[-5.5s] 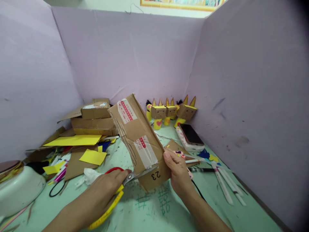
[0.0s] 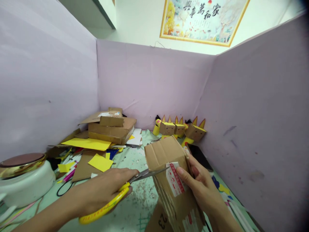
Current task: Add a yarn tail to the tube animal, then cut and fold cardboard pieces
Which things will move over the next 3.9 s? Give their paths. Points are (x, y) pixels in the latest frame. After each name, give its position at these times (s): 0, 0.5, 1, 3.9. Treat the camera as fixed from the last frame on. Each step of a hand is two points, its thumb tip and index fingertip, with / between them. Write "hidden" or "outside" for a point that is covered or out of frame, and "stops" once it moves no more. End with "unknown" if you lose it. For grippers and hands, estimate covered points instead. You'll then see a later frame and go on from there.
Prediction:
large taped cardboard sheet: (176, 186) (174, 184) (174, 183) (155, 199)
left hand: (131, 187)/(139, 184) (127, 185)/(139, 179) (118, 189)/(131, 191) unknown
right hand: (177, 165)/(176, 146) (177, 166)/(175, 148) (177, 166)/(176, 148) (147, 177)/(150, 156)

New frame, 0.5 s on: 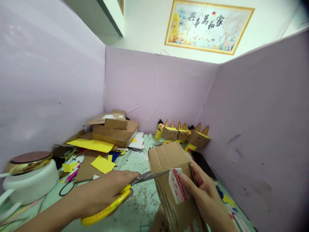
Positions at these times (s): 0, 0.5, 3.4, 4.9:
yellow and red handled scissors: (130, 185) (132, 185) hidden (136, 160)
large taped cardboard sheet: (178, 191) (177, 189) (157, 206) (154, 146)
left hand: (130, 189)/(142, 183) (121, 192)/(134, 195) unknown
right hand: (181, 172)/(179, 154) (181, 172)/(180, 153) (149, 181)/(153, 160) (148, 151)/(150, 153)

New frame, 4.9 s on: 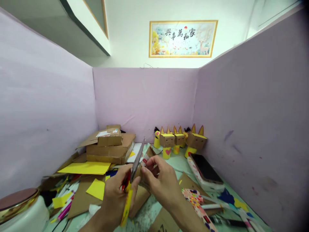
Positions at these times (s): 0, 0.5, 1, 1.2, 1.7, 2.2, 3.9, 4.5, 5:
yellow and red handled scissors: (131, 181) (131, 181) (124, 177) (124, 175) (128, 175) (129, 184) (80, 143) (85, 144) (83, 144)
large taped cardboard sheet: (149, 161) (148, 164) (142, 173) (141, 171) (142, 176) (144, 172) (121, 145) (124, 148) (125, 147)
scrap of red and white tape: (145, 159) (142, 169) (143, 165) (143, 163) (143, 170) (142, 171) outside outside outside
left hand: (137, 176)/(138, 169) (138, 177)/(140, 169) (131, 171)/(132, 167) (131, 170)/(130, 165) (134, 171)/(133, 165) (136, 177)/(135, 170) (92, 142)/(87, 141) (97, 144)/(92, 143) (95, 144)/(90, 142)
right hand: (144, 168)/(146, 169) (143, 175)/(143, 180) (142, 169)/(147, 175) (144, 168)/(148, 173) (141, 177)/(148, 176) (137, 175)/(148, 183) outside outside outside

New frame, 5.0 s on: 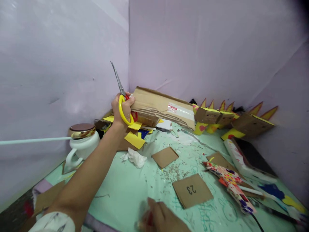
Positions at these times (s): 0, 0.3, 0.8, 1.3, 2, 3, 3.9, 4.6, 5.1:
yellow and red handled scissors: (123, 96) (123, 96) (148, 134) (155, 133) (160, 142) (167, 146) (168, 147) (175, 162) hidden
large taped cardboard sheet: (163, 108) (163, 109) (191, 141) (195, 176) (186, 174) (195, 168) (207, 164) (260, 158) (248, 156)
left hand: (133, 99)/(129, 96) (134, 98)/(130, 96) (161, 133)/(154, 133) (170, 137)/(159, 135) (175, 153)/(165, 145) (183, 166)/(174, 153) (181, 156)/(175, 152) (180, 169)/(186, 160) unknown

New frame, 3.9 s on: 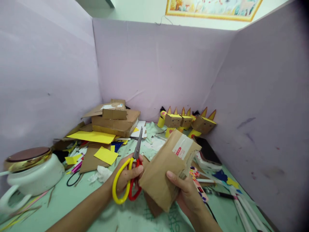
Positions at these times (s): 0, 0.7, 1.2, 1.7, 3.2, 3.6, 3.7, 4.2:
yellow and red handled scissors: (135, 159) (138, 175) hidden hidden (141, 181) (141, 180) (140, 180) (139, 182)
large taped cardboard sheet: (168, 169) (204, 154) (197, 155) (200, 153) (196, 156) (196, 156) (185, 159) (183, 160)
left hand: (144, 167)/(142, 163) (142, 181)/(149, 170) unknown
right hand: (169, 170)/(171, 154) (193, 158)/(201, 148) (186, 161)/(194, 149) (188, 161)/(194, 149) (188, 162)/(195, 147) (186, 163)/(194, 148) (180, 167)/(184, 151) (177, 168)/(180, 153)

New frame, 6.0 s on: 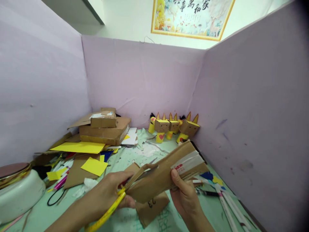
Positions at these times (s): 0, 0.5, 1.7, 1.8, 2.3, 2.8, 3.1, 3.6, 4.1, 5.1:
yellow and red handled scissors: (124, 188) (114, 178) (125, 185) (124, 185) (128, 188) (135, 182) (135, 182) (134, 186) (142, 182) (145, 179)
large taped cardboard sheet: (167, 173) (176, 170) (168, 174) (167, 173) (164, 175) (161, 180) (161, 179) (153, 183) (155, 188) (159, 185)
left hand: (136, 201)/(142, 181) (117, 183)/(130, 170) (131, 193)/(138, 172) (130, 191)/(136, 172) (130, 190)/(135, 186) (135, 189)/(141, 179) (138, 194)/(139, 180) (139, 192)/(134, 192) (144, 190)/(147, 182) (148, 183)/(146, 177)
right hand: (175, 168)/(176, 154) (183, 161)/(183, 155) (162, 176)/(163, 167) (162, 175)/(162, 167) (161, 175)/(159, 172) (157, 179)/(156, 173) (157, 179)/(156, 173) (165, 174)/(163, 163) (170, 171)/(165, 171) (169, 172)/(161, 174)

